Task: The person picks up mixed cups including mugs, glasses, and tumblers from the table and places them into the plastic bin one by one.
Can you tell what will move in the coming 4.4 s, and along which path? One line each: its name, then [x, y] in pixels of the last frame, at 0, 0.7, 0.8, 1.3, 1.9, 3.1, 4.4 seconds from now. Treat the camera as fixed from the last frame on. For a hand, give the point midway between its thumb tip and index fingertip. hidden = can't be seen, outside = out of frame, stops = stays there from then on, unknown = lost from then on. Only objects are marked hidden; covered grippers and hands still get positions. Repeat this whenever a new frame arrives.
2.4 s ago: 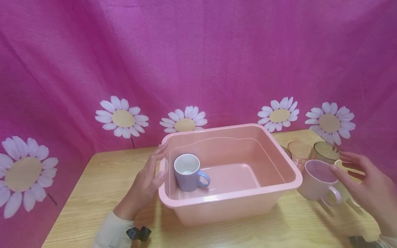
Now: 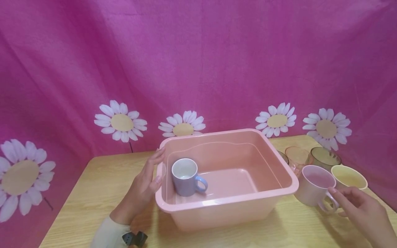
right hand: [329, 192] [323, 195] [323, 194] [321, 194] [321, 195] [326, 197] [331, 196]

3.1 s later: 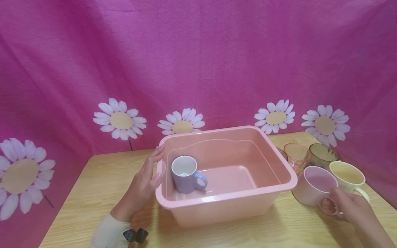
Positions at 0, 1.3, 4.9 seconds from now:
pink mug: [315, 186] [319, 182] [295, 123]
right hand: [324, 193] [329, 192] [311, 132]

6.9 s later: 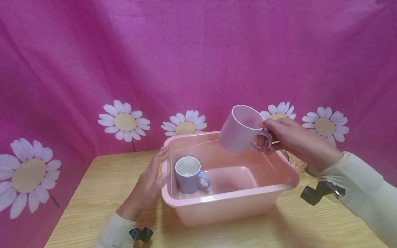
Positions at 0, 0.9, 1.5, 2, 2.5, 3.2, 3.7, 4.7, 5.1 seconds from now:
pink mug: [241, 129] [233, 125] [224, 127] [217, 132] [213, 141] [211, 150] [213, 150] [215, 154] [216, 157]
right hand: [258, 132] [251, 127] [241, 127] [234, 131] [231, 138] [227, 145] [226, 145] [223, 144] [224, 149]

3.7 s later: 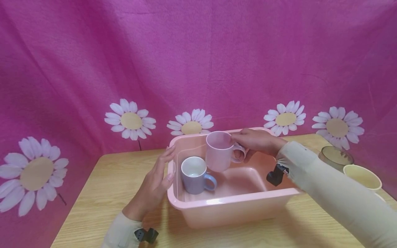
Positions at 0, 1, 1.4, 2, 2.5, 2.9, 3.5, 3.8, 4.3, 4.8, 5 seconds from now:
pink mug: [220, 151] [222, 154] [223, 158] [222, 162] [222, 164] [223, 165] [223, 167] stops
right hand: [233, 145] [230, 144] [232, 150] [233, 155] [233, 157] [235, 161] [231, 161] [230, 162] [235, 165] stops

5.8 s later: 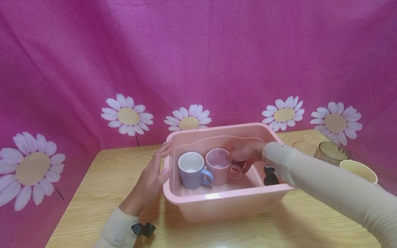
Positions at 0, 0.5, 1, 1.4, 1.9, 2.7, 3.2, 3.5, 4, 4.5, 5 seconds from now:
right hand: [229, 163] [228, 157] [229, 149] [229, 147] [229, 143] [232, 134] [235, 126] [238, 122] [249, 113] [263, 112] [289, 110]

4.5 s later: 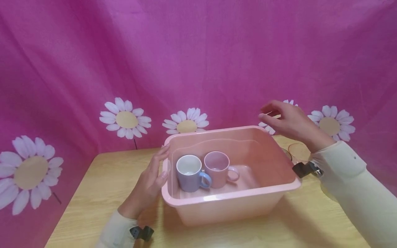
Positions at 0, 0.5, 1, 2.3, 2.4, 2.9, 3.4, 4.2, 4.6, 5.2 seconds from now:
right hand: [259, 115] [284, 113] [303, 123] [332, 151] [336, 153] [349, 160] [359, 166] [359, 176] [357, 179] [353, 186]

